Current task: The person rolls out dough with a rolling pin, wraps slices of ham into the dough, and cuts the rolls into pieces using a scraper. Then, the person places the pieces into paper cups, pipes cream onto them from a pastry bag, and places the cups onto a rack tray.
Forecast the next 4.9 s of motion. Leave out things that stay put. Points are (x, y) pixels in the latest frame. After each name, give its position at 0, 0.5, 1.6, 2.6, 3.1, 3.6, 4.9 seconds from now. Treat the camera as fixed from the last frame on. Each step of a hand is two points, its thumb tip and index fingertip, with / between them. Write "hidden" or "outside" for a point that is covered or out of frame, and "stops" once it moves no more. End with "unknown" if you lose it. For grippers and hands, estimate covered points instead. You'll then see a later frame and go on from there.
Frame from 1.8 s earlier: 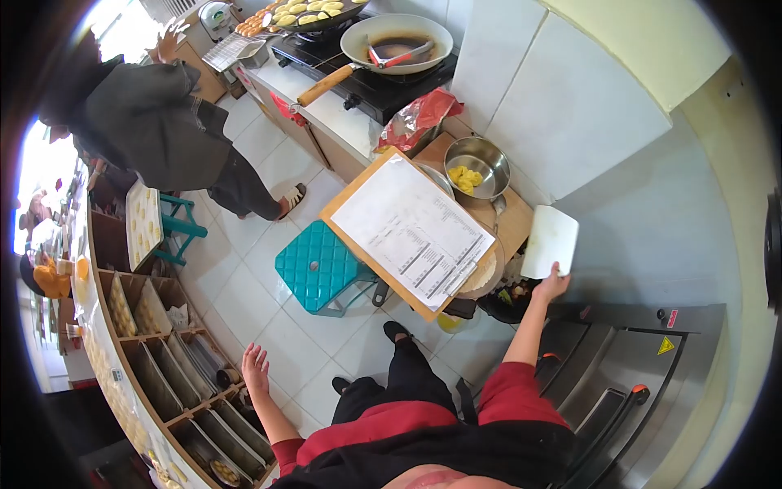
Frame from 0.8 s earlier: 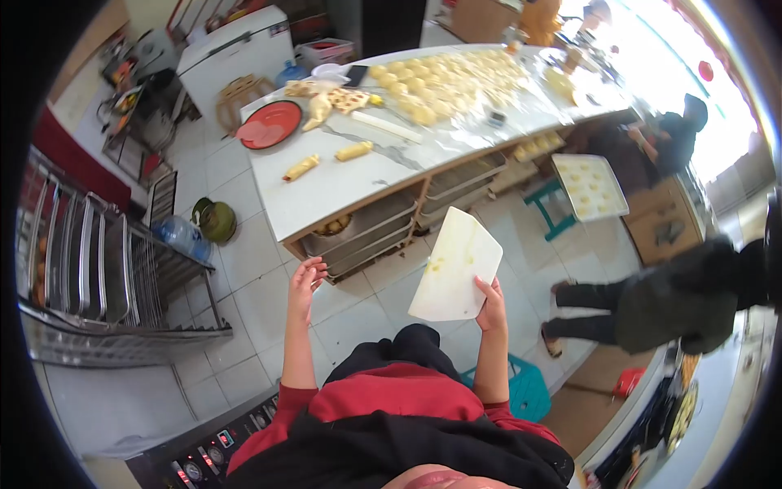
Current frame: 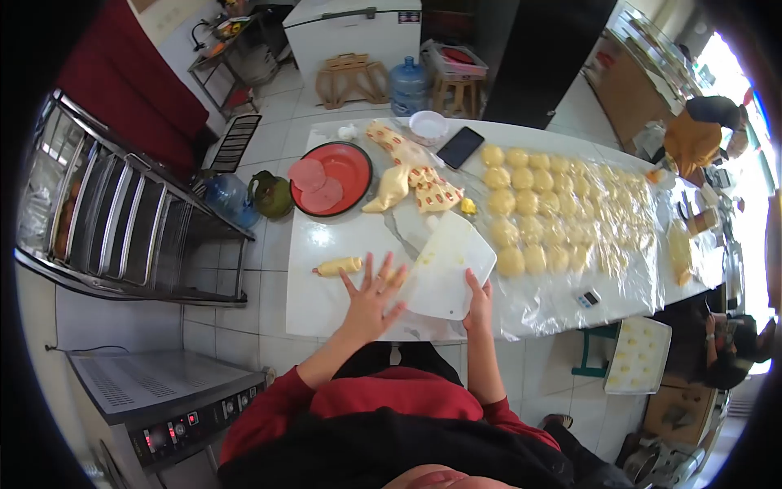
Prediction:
white plastic dough scraper: (448, 267) (464, 233) (431, 204) (420, 221) (411, 249) (405, 261) (463, 250)
crumpled white tissue: (347, 131) (348, 126) (368, 229) (390, 246) hidden hidden (354, 125)
left hand: (406, 302)/(404, 267) (348, 133)/(348, 123) (376, 233)/(376, 221) (386, 258)/(394, 248) (372, 206)/(382, 200) (371, 218)/(382, 211) (349, 130)/(351, 117)
right hand: (469, 270)/(467, 264) (485, 239)/(487, 234) (444, 214)/(444, 210) (436, 232)/(430, 230) (434, 246)/(429, 244) (424, 253)/(420, 254) (480, 248)/(488, 246)

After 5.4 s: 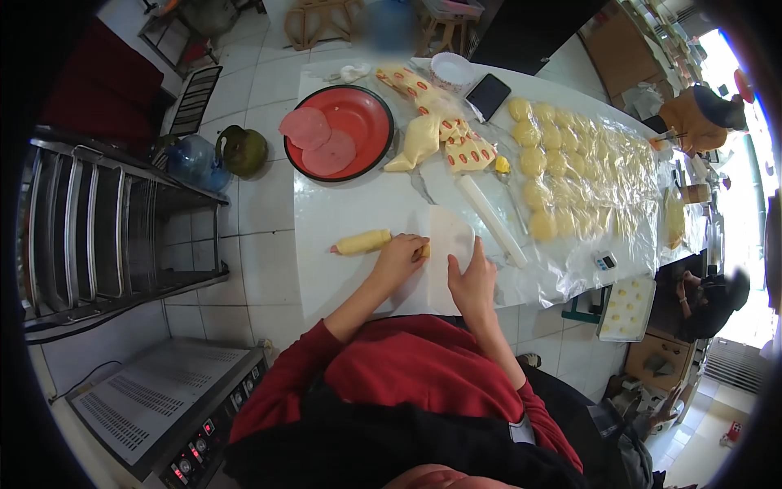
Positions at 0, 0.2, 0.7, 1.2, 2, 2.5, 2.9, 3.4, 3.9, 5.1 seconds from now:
white plastic dough scraper: (450, 254) (449, 256) (437, 240) (460, 251) (479, 245) (461, 246) (502, 215) (363, 251) (336, 232) (385, 229)
ham-filled dough roll: (422, 251) (421, 250) (422, 249) (433, 249) (445, 246) stops
ham-filled dough roll: (362, 242) (362, 242) (362, 242) (362, 242) (362, 242) (362, 242) (362, 242) (344, 246) (354, 243) (354, 245)
left hand: (424, 261)/(427, 241) (423, 260)/(427, 242) (421, 261)/(425, 243) (435, 260)/(438, 240) (447, 259)/(450, 237) (449, 256)/(451, 239) (428, 266)/(432, 234) (345, 259)/(342, 239) (344, 259)/(342, 242) (361, 253)/(357, 231)
right hand: (451, 259)/(474, 238) (449, 262)/(471, 240) (444, 234)/(461, 208) (466, 250)/(486, 226) (486, 244)/(501, 225) (465, 238)/(484, 212) (507, 207)/(525, 187) (367, 252)/(380, 226) (341, 249)/(349, 221) (390, 222)/(406, 191)

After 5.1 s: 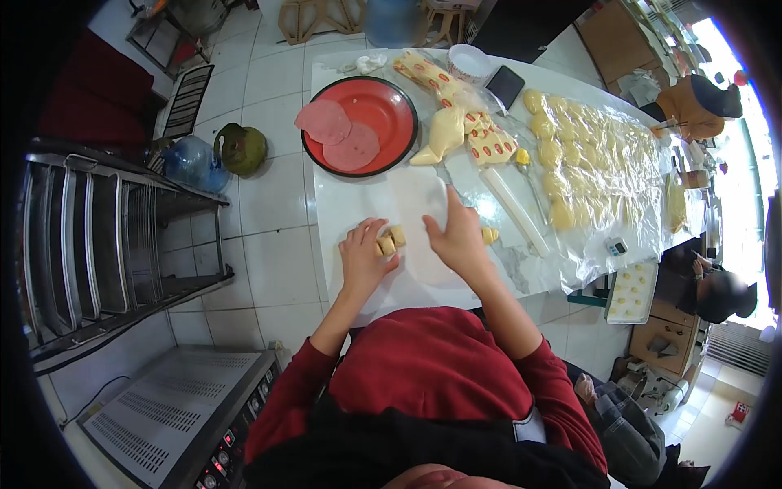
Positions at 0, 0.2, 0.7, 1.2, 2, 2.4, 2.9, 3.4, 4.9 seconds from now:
white plastic dough scraper: (425, 226) (425, 233) (387, 250) (420, 221) (627, 397) (664, 289) (584, 172) (484, 111) (449, 148)
ham-filled dough roll: (386, 242) (393, 238) (389, 241) (406, 244) (413, 235) (411, 237) (409, 240) (406, 234) (421, 264)
stack of white paper cups: (469, 61) (469, 61) (469, 61) (469, 61) (469, 61) (469, 61) (469, 61) (469, 61) (459, 208)
left hand: (394, 250)/(390, 228) (402, 247)/(398, 227) (396, 247)/(395, 229) (410, 250)/(405, 218) (400, 247)/(403, 214) (396, 241)/(398, 213) (402, 247)/(401, 222) (410, 247)/(407, 228) (452, 220)/(452, 190)
right hand: (431, 219)/(445, 186) (433, 233)/(450, 202) (409, 247)/(422, 204) (449, 240)/(469, 206) (637, 405)/(646, 407) (674, 309)/(674, 306) (614, 184)/(610, 179) (514, 109)/(520, 101) (472, 257)/(466, 243)

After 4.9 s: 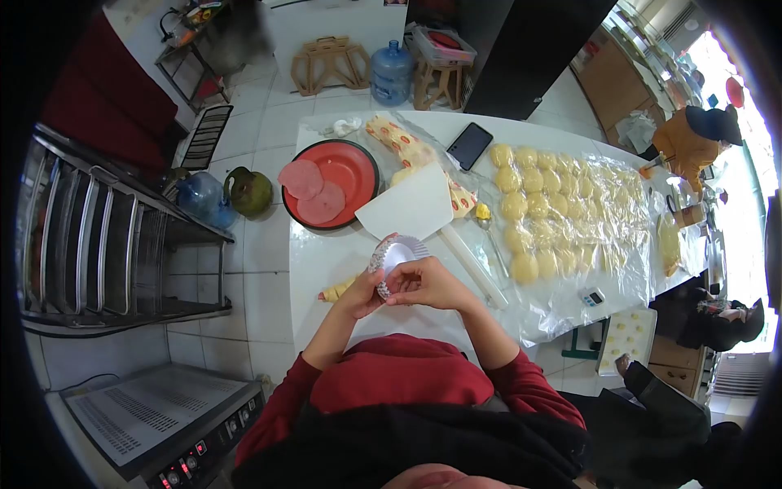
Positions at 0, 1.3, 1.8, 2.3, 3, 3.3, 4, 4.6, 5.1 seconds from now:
ham-filled dough roll: (421, 291) (421, 291) (421, 291) (421, 291) (421, 291) (421, 291) (421, 291) (389, 313) (367, 316)
stack of white paper cups: (401, 260) (430, 254) stops
white fluted paper cup: hidden (383, 273) (371, 294) (398, 307) (382, 308) (395, 317) (380, 319) (387, 312) (370, 316)
left hand: (377, 269)/(394, 244) (356, 260)/(381, 241) (339, 273)/(378, 268) (375, 286)/(409, 293) (380, 314)/(376, 288) (397, 325)/(389, 290) (381, 325)/(374, 296) (386, 310)/(378, 289) (376, 322)/(363, 295)
right hand: (392, 303)/(391, 290) (438, 282)/(439, 268) (456, 297)/(461, 284) (393, 330)/(388, 309) (438, 303)/(444, 290) (407, 322)/(402, 304) (420, 307)/(424, 288) (397, 331)/(401, 318) (403, 306)/(401, 292)

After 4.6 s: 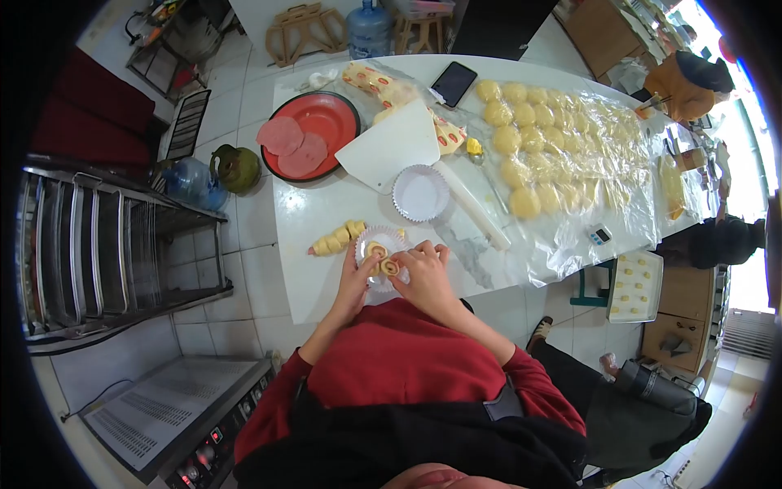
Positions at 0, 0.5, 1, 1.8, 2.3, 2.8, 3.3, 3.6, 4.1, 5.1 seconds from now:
ham-filled dough roll: (384, 260) (359, 266) (373, 262) (404, 256) (402, 264) stops
stack of white paper cups: (420, 193) (420, 193) (420, 193) (420, 193) (389, 201) (414, 213) (432, 195) stops
white fluted paper cup: (381, 259) (363, 266) (378, 264) (408, 259) (404, 264) stops
white fluted paper cup: hidden hidden hidden hidden hidden hidden hidden (338, 241) (295, 267) (293, 289)
left hand: (378, 255)/(368, 235) (369, 270)/(354, 244) (381, 272)/(363, 243) (408, 268)/(393, 234) (375, 218)/(366, 192) (404, 221)/(402, 182) (420, 199)/(406, 174) (307, 237)/(338, 215) (268, 271)/(294, 246) (271, 292)/(287, 271)
right hand: (392, 277)/(395, 261) (398, 250)/(393, 235) (394, 268)/(396, 251) (420, 266)/(419, 250) (395, 222)/(394, 212) (408, 227)/(400, 218) (450, 183)/(448, 179) (360, 228)/(359, 218) (360, 227)/(362, 206) (341, 247)/(328, 226)

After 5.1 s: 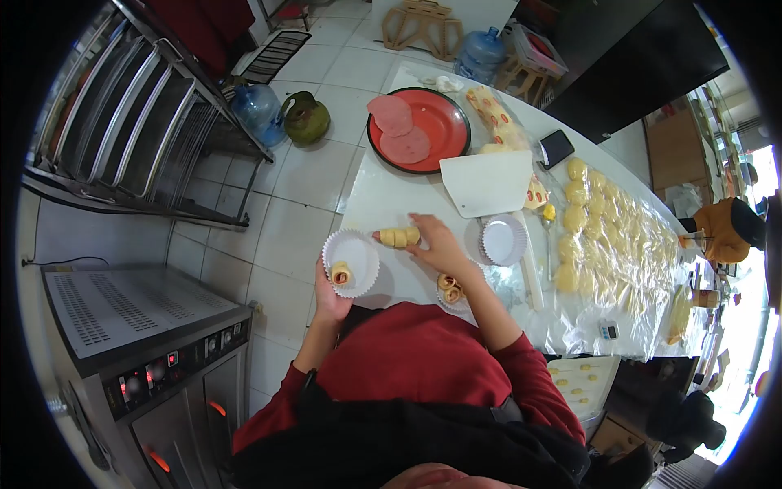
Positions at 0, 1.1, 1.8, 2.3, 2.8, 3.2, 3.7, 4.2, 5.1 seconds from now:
ham-filled dough roll: (397, 237) (397, 237) (377, 257) (334, 258) (380, 247) (407, 234) (423, 236) stops
white fluted paper cup: (349, 263) (365, 261) (377, 253) (336, 256) (381, 249) (409, 238) (422, 238) stops
pastry bag of cream: (494, 148) (494, 148) (494, 148) (494, 148) (494, 148) (494, 148) (500, 148) (502, 171) (501, 311)
left hand: (321, 255)/(346, 243) (365, 266)/(359, 244) (369, 253)/(365, 242) (342, 259)/(335, 245) (391, 263)/(371, 229) (413, 246)/(398, 215) (409, 213)/(403, 183) (514, 178)/(484, 120) (497, 295)/(510, 304)
right hand: (412, 246)/(410, 222) (412, 246)/(409, 215) (390, 271)/(387, 248) (394, 248)/(390, 229) (404, 249)/(401, 239) (436, 243)/(432, 217) (536, 133)/(535, 134) (546, 179)/(562, 154) (567, 321)/(534, 327)

